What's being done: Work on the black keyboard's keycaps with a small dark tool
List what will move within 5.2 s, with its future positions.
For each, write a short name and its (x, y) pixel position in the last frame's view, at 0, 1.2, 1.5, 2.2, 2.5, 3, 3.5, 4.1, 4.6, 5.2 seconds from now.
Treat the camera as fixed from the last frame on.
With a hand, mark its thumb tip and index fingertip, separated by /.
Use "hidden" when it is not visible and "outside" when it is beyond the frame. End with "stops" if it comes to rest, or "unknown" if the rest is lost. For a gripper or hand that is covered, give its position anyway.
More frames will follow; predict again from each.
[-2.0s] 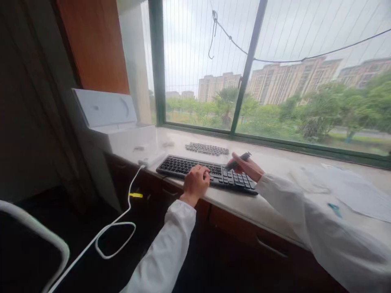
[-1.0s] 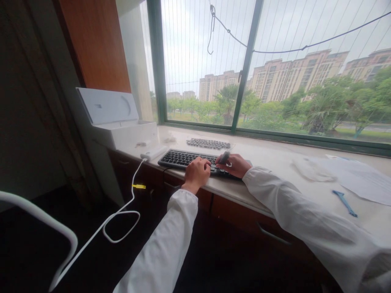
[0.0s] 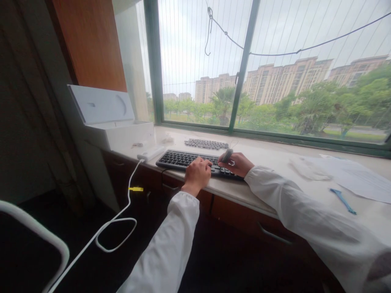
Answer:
small dark grey handheld tool: (227, 156) (230, 151) (227, 153) (217, 152) (217, 156) stops
right hand: (219, 164)/(219, 164) (221, 159)/(222, 159) (219, 162)/(219, 162) (212, 161)/(213, 161) stops

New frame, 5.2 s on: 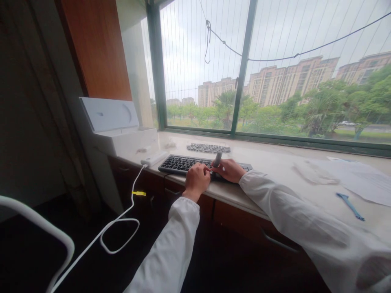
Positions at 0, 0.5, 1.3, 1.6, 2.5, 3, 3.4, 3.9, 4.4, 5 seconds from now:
small dark grey handheld tool: (217, 160) (226, 155) (225, 159) (226, 158) (227, 152) (220, 160) (220, 160) (217, 161) (215, 162) (212, 160)
right hand: (213, 169)/(212, 166) (218, 166)/(219, 164) (219, 171)/(219, 167) (219, 170)/(220, 168) (223, 158)/(224, 163) (220, 173)/(222, 171) (220, 172)/(221, 170) (220, 171)/(220, 169) (218, 171)/(216, 170) (217, 171)/(216, 167)

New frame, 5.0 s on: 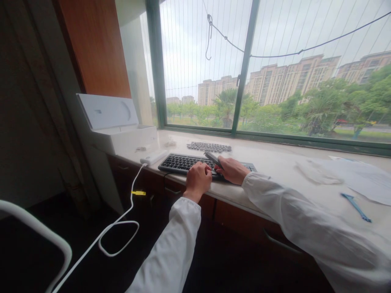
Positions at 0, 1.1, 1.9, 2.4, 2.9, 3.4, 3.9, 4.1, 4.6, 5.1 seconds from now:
small dark grey handheld tool: (213, 159) (212, 160) (217, 161) (214, 161) (217, 161) (219, 162) (217, 162) (218, 162) (222, 159) (217, 160)
right hand: (219, 170)/(218, 166) (219, 170)/(219, 166) (222, 172)/(222, 170) (222, 170)/(221, 166) (222, 170)/(222, 167) (225, 170)/(225, 167) (226, 170)/(225, 168) (226, 171)/(226, 167) (226, 171)/(226, 167) (218, 171)/(219, 168)

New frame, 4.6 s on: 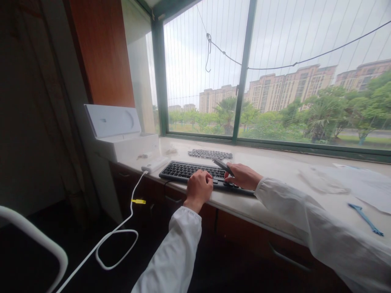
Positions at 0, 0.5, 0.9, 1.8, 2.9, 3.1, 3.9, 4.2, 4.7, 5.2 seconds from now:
small dark grey handheld tool: (223, 166) (217, 168) (214, 167) (216, 166) (217, 168) stops
right hand: (227, 179)/(227, 175) (219, 179)/(219, 176) (219, 177)/(220, 174) (221, 178)/(222, 173) (225, 178)/(226, 174) stops

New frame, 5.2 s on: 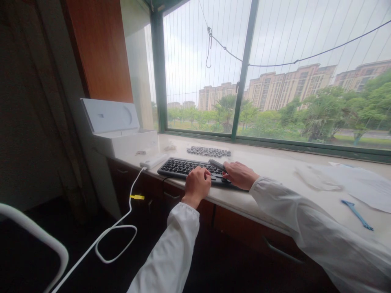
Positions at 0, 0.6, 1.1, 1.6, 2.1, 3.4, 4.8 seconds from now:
small dark grey handheld tool: (218, 165) (218, 165) (216, 165) (213, 165) (212, 164) (235, 152) (227, 165)
left hand: (206, 175)/(210, 176) (206, 175)/(209, 176) (206, 175)/(209, 176) (206, 175)/(209, 177) (206, 175)/(209, 176) (218, 175)/(218, 175) (219, 175)/(218, 175)
right hand: (224, 175)/(225, 173) (224, 175)/(225, 172) (218, 176)/(219, 173) (217, 174)/(219, 171) (217, 174)/(219, 171) (233, 150)/(231, 161) (225, 175)/(223, 173)

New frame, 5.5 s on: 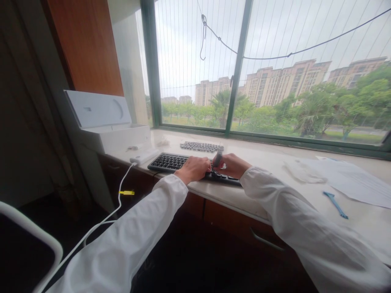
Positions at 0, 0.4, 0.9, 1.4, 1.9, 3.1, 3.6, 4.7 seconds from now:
small dark grey handheld tool: (217, 159) (216, 159) (216, 158) (216, 159) (215, 159) (217, 154) (222, 149) (221, 151)
left hand: (209, 170)/(208, 170) (207, 169)/(208, 170) (201, 169)/(202, 170) (203, 168)/(203, 170) (201, 167)/(202, 167) (203, 169)/(202, 168) (209, 170)/(207, 170) (203, 160)/(206, 163)
right hand: (216, 170)/(214, 169) (215, 169)/(213, 168) (214, 168)/(213, 166) (214, 169)/(213, 166) (214, 168)/(213, 166) (213, 162)/(211, 160) (215, 155)/(218, 156) (215, 159)/(218, 160)

